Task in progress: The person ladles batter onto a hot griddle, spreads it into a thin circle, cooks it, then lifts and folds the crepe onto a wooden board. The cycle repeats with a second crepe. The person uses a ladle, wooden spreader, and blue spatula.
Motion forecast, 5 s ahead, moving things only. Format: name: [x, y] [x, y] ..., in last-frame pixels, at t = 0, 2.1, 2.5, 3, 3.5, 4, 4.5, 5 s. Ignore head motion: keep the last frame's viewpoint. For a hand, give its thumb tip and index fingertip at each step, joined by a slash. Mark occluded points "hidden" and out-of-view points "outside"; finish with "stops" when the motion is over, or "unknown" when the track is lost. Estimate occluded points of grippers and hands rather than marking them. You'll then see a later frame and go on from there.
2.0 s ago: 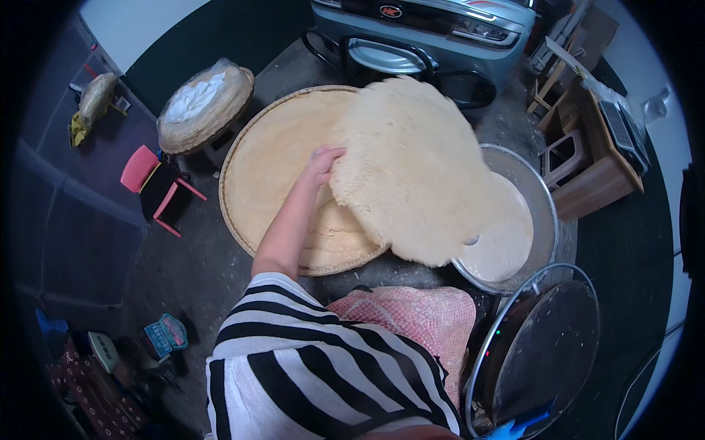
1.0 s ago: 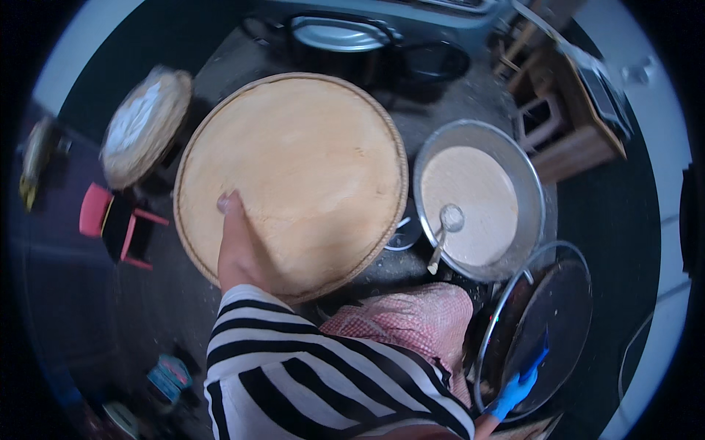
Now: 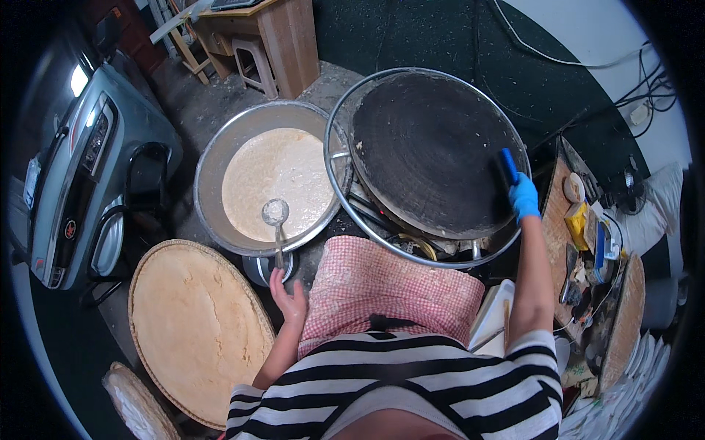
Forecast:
metal ladle: [278, 229] [280, 228] [288, 199] [294, 202] [275, 191] [307, 198] [298, 196] [287, 205]
blue scraper spatula: [508, 166] [558, 267] stops
wooden T-shaped spreader: hidden [505, 322] [504, 325] [507, 329] [515, 329] [517, 331] [544, 340] [533, 300]
left hand: [296, 282]/[282, 271] [282, 260]/[283, 253] [287, 239]/[279, 239] [290, 240]/[286, 242] [288, 223]/[286, 230] [301, 228]/[309, 228] [286, 230]/[298, 230] [273, 231]/[284, 231]
right hand: [513, 186]/[512, 177] [528, 323]/[523, 321] [481, 338]/[476, 341] [488, 344]/[492, 347] [496, 342]/[498, 347] [499, 346]/[499, 352] [492, 348]/[488, 356] [501, 313]/[492, 324]

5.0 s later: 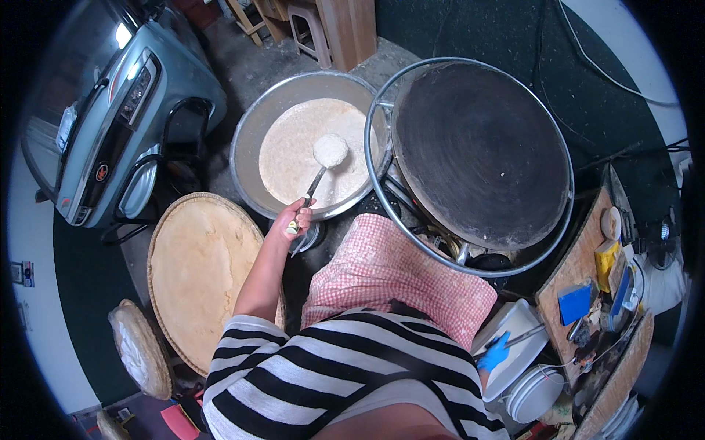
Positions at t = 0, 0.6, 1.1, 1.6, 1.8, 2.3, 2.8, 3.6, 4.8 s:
metal ladle: [319, 176] [391, 94] [413, 115] [374, 99] [325, 139] [315, 193] stops
wooden T-shaped spreader: [542, 329] [573, 239] [570, 178] [473, 89] [444, 91] [447, 106] [448, 129] [459, 155] [454, 163]
left hand: [302, 199]/[313, 201] [373, 141]/[379, 142] [379, 171]/[381, 151] [350, 158]/[363, 153] [312, 195]/[322, 190] [316, 211]/[310, 210] [397, 219]/[397, 227] [399, 222]/[398, 231] [394, 208]/[393, 216]
right hand: [508, 332]/[496, 341] [539, 256]/[538, 257] [540, 217]/[538, 218] [473, 119]/[478, 101] [452, 124]/[451, 105] [457, 143]/[457, 125] [463, 174]/[460, 151] [475, 198]/[472, 172] [477, 217]/[473, 189]

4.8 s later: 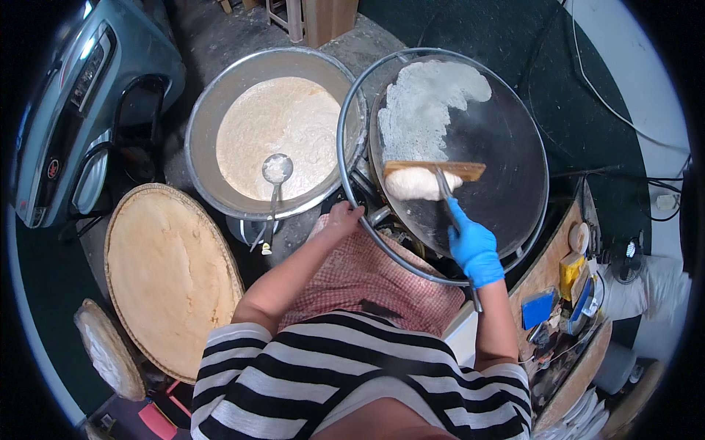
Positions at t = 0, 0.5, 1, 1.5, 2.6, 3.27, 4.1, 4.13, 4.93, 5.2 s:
wooden T-shaped spreader: [436, 172] [445, 171] [440, 147] [431, 141] [442, 166] [425, 141] [420, 146] [424, 152] [420, 137] [428, 143]
left hand: [362, 206]/[361, 214] [361, 221]/[364, 228] [356, 188]/[355, 197] [371, 224]/[365, 226] [358, 199]/[357, 208] [366, 216]/[364, 224] [359, 210]/[360, 215] [358, 207]/[358, 213] [365, 215]/[364, 223] [349, 180]/[350, 191]
right hand: [454, 230]/[452, 200] [454, 222]/[454, 191] [451, 202]/[452, 174] [445, 199]/[445, 172] [456, 218]/[457, 190] [442, 200]/[441, 173] [442, 199]/[440, 171] [445, 204]/[442, 176] [440, 194]/[439, 165] [449, 201]/[450, 170]

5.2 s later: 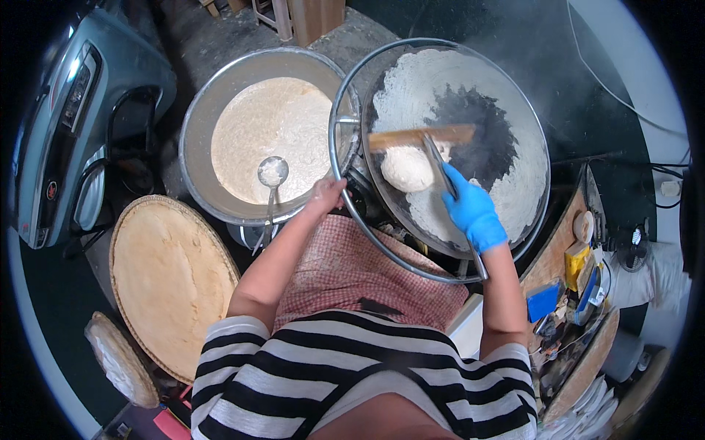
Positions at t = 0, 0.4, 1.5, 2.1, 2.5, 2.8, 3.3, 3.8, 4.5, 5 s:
wooden T-shaped spreader: [423, 139] [409, 113] [461, 134] [456, 120] [455, 124] [460, 130] [451, 119] [442, 126] [445, 143] [434, 116]
left hand: [345, 180]/[346, 190] [351, 210]/[356, 218] [330, 190]/[322, 187] [335, 170]/[337, 177] [365, 227]/[367, 233] [340, 177]/[344, 185] [363, 227]/[362, 228] [329, 172]/[333, 180] [334, 170]/[335, 175] [315, 209]/[317, 209]
right hand: [447, 197]/[447, 165] [463, 144]/[453, 126] [486, 173]/[484, 154] [483, 172]/[483, 152] [483, 177]/[483, 156] [487, 180]/[486, 159] [479, 170]/[477, 149] [475, 176]/[473, 155] [483, 185]/[479, 169] [483, 131]/[477, 123]

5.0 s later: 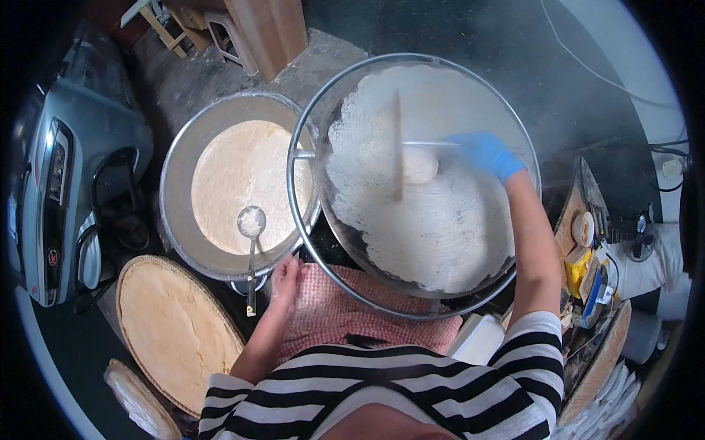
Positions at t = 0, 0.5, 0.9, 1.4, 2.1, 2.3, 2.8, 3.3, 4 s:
wooden T-shaped spreader: [400, 144] [472, 155] [449, 235] [451, 221] [372, 172] [431, 221] [489, 263] [512, 288] [470, 271]
round rotating griddle with ring handle: [424, 180] [424, 180] [428, 182] [424, 181] [426, 181] [428, 183] [432, 194] [437, 189] [436, 188]
left hand: [293, 259]/[296, 257] [306, 268]/[310, 265] [353, 291]/[357, 286] [363, 285]/[367, 283] [327, 246]/[330, 258] [346, 277]/[341, 288] [372, 307]/[369, 305] [386, 302]/[391, 293] [339, 276]/[335, 262]
right hand: [456, 152]/[450, 143] [498, 201]/[498, 191] [450, 291]/[458, 274] [481, 250]/[480, 243] [418, 212]/[419, 207] [452, 276]/[455, 264] [474, 319]/[477, 307] [482, 335]/[484, 325] [456, 325]/[461, 313]

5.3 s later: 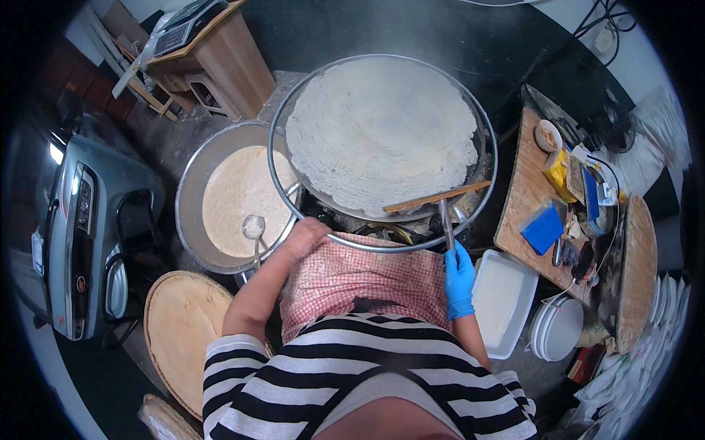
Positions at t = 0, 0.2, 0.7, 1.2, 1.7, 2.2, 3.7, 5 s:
blue scraper spatula: [542, 229] [542, 229] [542, 229] [542, 229] [542, 229] [542, 229] [542, 230] [410, 155]
wooden T-shaped spreader: [441, 197] [445, 196] [464, 196] [470, 206] [430, 194] [381, 177] [326, 202] [372, 131]
left hand: [330, 240]/[329, 232] [300, 218]/[298, 211] [406, 265]/[412, 247] [397, 258]/[409, 245] [343, 252]/[355, 242] [366, 231]/[344, 196] [336, 246]/[338, 233] [356, 193]/[357, 202]
right hand: [449, 254]/[452, 242] [452, 253]/[456, 241] [463, 255]/[466, 245] [467, 263]/[470, 252] [442, 252]/[446, 239] [409, 241]/[414, 223] [535, 251]/[525, 244] [431, 172]/[430, 162]

